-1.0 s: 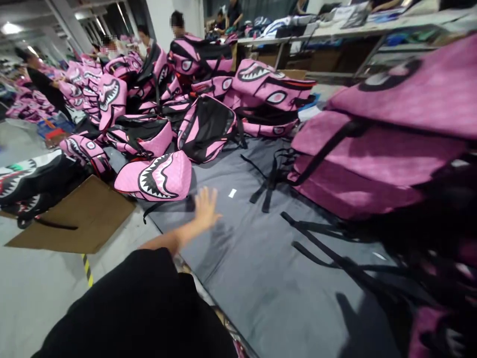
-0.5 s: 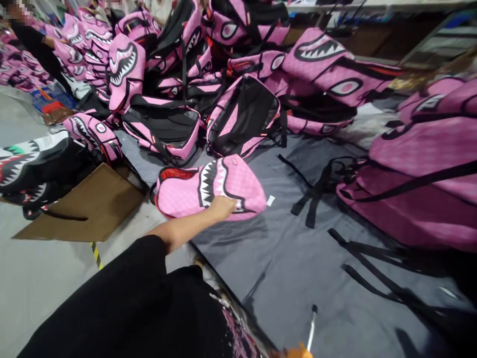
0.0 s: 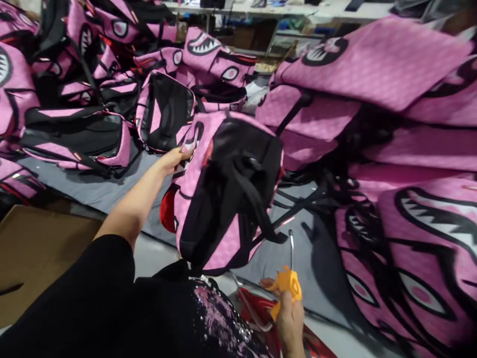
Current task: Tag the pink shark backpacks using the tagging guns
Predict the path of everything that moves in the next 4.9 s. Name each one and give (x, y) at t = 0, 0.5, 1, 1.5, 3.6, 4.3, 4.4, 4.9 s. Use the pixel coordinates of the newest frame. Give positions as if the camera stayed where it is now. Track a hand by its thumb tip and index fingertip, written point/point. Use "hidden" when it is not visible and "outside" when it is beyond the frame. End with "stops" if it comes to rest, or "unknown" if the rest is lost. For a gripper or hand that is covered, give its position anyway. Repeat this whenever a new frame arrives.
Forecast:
pink shark backpack: (187, 198) (223, 212) (220, 212) (218, 210) (227, 216) (222, 213) stops
orange tagging gun: hidden (276, 256) (243, 228) (252, 185) (282, 261) (238, 285) (240, 287) (232, 289)

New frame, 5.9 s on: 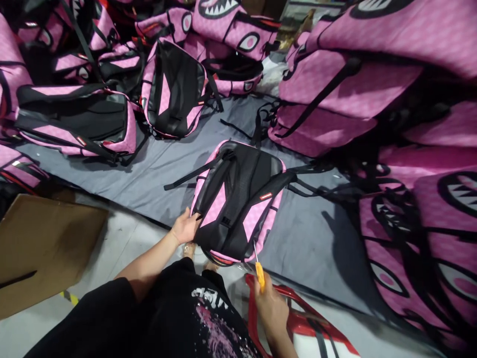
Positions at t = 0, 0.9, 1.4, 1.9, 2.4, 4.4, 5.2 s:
pink shark backpack: (238, 201) (233, 199) (237, 197) (239, 194) (241, 193) (234, 192) (285, 194)
orange tagging gun: (260, 275) (283, 304) (249, 222) (245, 208) (246, 209) (259, 309) (256, 347)
left hand: (192, 205)/(209, 212) (203, 212)/(202, 215) (231, 195)/(226, 186) (229, 196)/(226, 186) (227, 196)/(225, 187) (208, 258)/(227, 243) (243, 212)/(244, 206)
right hand: (258, 277)/(263, 274) (274, 299)/(276, 301) (243, 222)/(245, 225) (243, 213)/(246, 218) (246, 212)/(248, 217) (255, 311)/(250, 305) (247, 337)/(244, 315)

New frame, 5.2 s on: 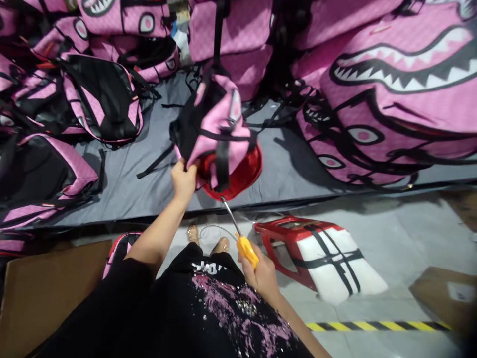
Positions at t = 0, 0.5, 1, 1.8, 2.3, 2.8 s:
pink shark backpack: (218, 134) (202, 174) (203, 178) (195, 154) (181, 153) (185, 155)
orange tagging gun: (247, 251) (234, 228) (240, 226) hidden hidden (220, 196)
left hand: (197, 165)/(198, 161) (210, 227)/(204, 199) (198, 215)/(205, 197) (199, 164)/(205, 166) (190, 146)/(187, 152) (200, 140)/(197, 147)
right hand: (237, 247)/(235, 238) (237, 220)/(231, 231) (243, 221)/(229, 230) unknown

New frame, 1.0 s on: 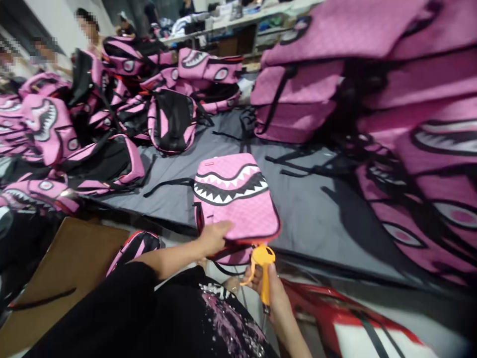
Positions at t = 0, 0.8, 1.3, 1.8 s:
pink shark backpack: (236, 202) (237, 178) (224, 174) (227, 176)
orange tagging gun: (262, 264) hidden hidden (247, 226)
left hand: (220, 235)/(233, 221) (238, 188)/(242, 191) (234, 170)/(229, 175) (245, 168)/(240, 173)

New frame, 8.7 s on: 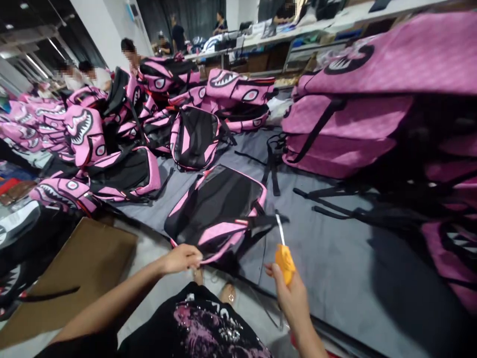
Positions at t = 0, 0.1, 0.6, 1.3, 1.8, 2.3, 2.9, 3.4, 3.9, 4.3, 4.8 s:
pink shark backpack: (218, 212) (214, 216) (226, 209) (228, 208) (227, 208) (222, 207) (231, 206) (234, 210) (234, 208) (235, 207) (236, 205)
orange tagging gun: (285, 264) (258, 251) (244, 237) (217, 215) (229, 196) (258, 189) (285, 238) (324, 227) (247, 302) (238, 272) (241, 277)
left hand: (199, 248)/(195, 249) (190, 235)/(185, 229) (202, 224)/(197, 207) (199, 212)/(203, 221) (200, 216)/(203, 217) (206, 219)/(210, 209) (237, 251)/(242, 237) (235, 242)/(242, 228) unknown
right hand: (267, 261)/(268, 256) (252, 255)/(254, 245) (235, 241)/(241, 246) (219, 204)/(226, 214) (224, 198)/(237, 201) (247, 193)/(262, 202) (284, 231)/(301, 242) (308, 235)/(319, 249) (243, 305)/(254, 312) (233, 276)/(245, 277) (236, 283)/(245, 287)

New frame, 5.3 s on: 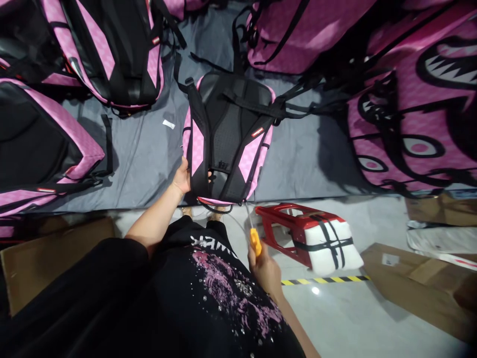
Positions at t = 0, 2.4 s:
pink shark backpack: (227, 139) (271, 158)
left hand: (182, 157)/(205, 163) (269, 184)/(278, 183)

